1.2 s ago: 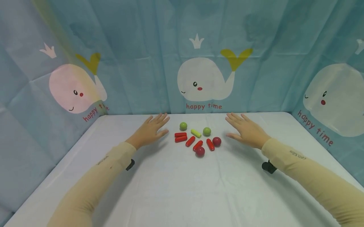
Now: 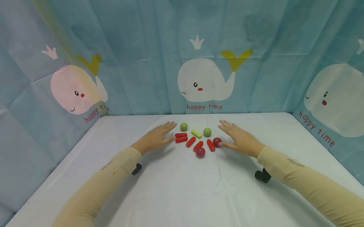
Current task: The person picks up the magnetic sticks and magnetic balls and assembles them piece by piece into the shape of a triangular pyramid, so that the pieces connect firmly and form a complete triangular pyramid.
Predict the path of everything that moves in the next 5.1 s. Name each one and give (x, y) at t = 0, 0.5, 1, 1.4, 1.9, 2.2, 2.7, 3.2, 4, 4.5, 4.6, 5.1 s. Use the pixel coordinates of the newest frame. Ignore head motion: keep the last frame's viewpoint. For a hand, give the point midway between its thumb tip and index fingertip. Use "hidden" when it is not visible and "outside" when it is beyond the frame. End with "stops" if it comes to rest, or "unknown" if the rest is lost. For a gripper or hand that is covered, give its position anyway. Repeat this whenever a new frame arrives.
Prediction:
red magnetic stick: (181, 135) (181, 135) (181, 135) (181, 135) (181, 135) (181, 135) (182, 135) (182, 134) (183, 132) (187, 134) (188, 134) (193, 137)
red magnetic ball: (217, 143) (217, 143) (217, 143) (217, 143) (217, 143) (217, 143) (217, 142) (217, 141) (215, 137) (211, 137) stops
left hand: (172, 132) (172, 131) (172, 132) (172, 132) (174, 132) (174, 133) (175, 135) (175, 136) (176, 134) (180, 134) (181, 134) (187, 137)
right hand: (217, 136) (216, 135) (218, 134) (216, 135) (215, 137) (215, 139) (214, 140) (213, 141) (212, 136) (207, 136) stops

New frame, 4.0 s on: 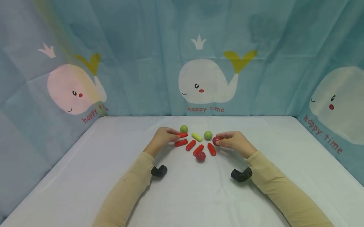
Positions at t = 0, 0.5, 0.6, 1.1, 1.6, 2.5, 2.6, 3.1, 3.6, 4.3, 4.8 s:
red magnetic stick: (183, 135) (188, 137) (188, 137) (193, 140) (196, 143) (198, 142) (199, 141) (204, 135) stops
red magnetic ball: (217, 141) (212, 141) (212, 140) (210, 141) (208, 144) (210, 143) (211, 142) (216, 138) stops
red magnetic ball: (200, 156) (200, 156) (200, 156) (200, 156) (200, 156) (200, 156) (200, 156) (200, 156) (201, 158) (202, 164) (199, 161)
left hand: (175, 136) (180, 137) (181, 137) (188, 140) (190, 142) (192, 142) (193, 142) (198, 151) (200, 156) (201, 164) (199, 161)
right hand: (214, 139) (208, 139) (208, 139) (206, 141) (204, 143) (205, 142) (206, 141) (212, 136) stops

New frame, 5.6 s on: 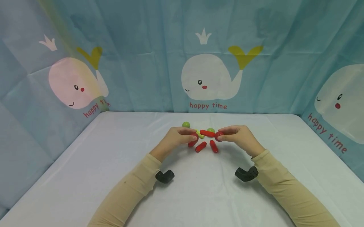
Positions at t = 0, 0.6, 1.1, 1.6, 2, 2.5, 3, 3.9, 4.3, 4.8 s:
red magnetic stick: (207, 133) (207, 134) (206, 136) (205, 138) (205, 139) (205, 139) (206, 145) (208, 147) (208, 145) (209, 143)
red magnetic ball: (219, 136) (219, 137) (218, 138) (217, 141) (216, 142) (217, 144) (217, 152) (218, 155) (219, 154) (219, 153)
red magnetic ball: (193, 137) (191, 134) (193, 134) (193, 134) (193, 135) (193, 135) (195, 137) (199, 138) (199, 136) (201, 134)
left hand: (193, 135) (191, 132) (193, 133) (193, 132) (194, 132) (192, 133) (194, 136) (192, 133) (180, 125) (180, 131)
right hand: (215, 134) (214, 135) (213, 137) (212, 139) (212, 141) (210, 142) (209, 150) (207, 150) (208, 148) (209, 147)

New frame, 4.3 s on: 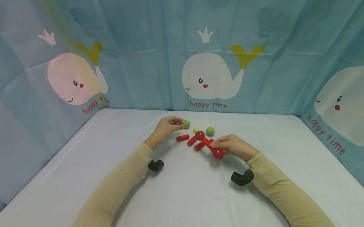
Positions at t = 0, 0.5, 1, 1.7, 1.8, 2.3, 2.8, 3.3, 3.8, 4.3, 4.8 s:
red magnetic stick: (183, 137) (183, 137) (184, 137) (181, 140) (180, 141) (180, 141) (186, 143) (189, 142) stops
left hand: (180, 124) (180, 130) (180, 138) (176, 142) (176, 142) (176, 141) (184, 142) (185, 142) stops

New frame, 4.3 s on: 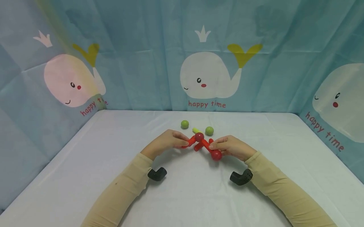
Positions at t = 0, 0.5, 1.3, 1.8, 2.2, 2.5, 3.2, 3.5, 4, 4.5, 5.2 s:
red magnetic stick: (207, 145) (207, 146) (208, 145) (208, 144) (209, 143) (210, 143) (211, 142) (210, 142) (209, 145) (205, 155) (205, 161)
red magnetic ball: (217, 155) (217, 155) (218, 154) (219, 154) (219, 153) (220, 152) (220, 151) (220, 151) (219, 154) (216, 164) (216, 170)
red magnetic ball: (200, 137) (199, 138) (200, 137) (201, 136) (202, 135) (202, 134) (203, 134) (203, 133) (201, 137) (196, 147) (197, 153)
red magnetic stick: (189, 143) (189, 143) (189, 143) (190, 142) (191, 141) (192, 140) (192, 139) (192, 139) (190, 142) (186, 154) (186, 159)
green magnetic ball: (185, 125) (185, 125) (185, 125) (185, 125) (185, 125) (185, 126) (175, 135) (177, 143) (180, 150) (175, 161) (175, 166)
left hand: (185, 143) (185, 144) (185, 142) (178, 124) (182, 123) (184, 126) (175, 135) (175, 142) (177, 149) (173, 160) (174, 161)
right hand: (206, 150) (206, 150) (207, 149) (207, 148) (208, 147) (209, 147) (209, 146) (209, 146) (208, 149) (205, 159) (205, 163)

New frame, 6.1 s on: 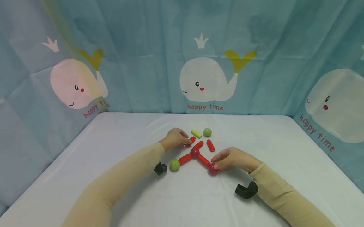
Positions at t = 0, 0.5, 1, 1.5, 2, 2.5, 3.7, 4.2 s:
green magnetic ball: (175, 165) (175, 165) (175, 165) (175, 165) (175, 165) (175, 164) (181, 170) (181, 171)
red magnetic stick: (191, 141) (183, 143) (191, 157) (201, 170) (202, 170) (199, 171) stops
left hand: (186, 142) (178, 145) (184, 161) (194, 175) (194, 169) (172, 165) (178, 172) (179, 173)

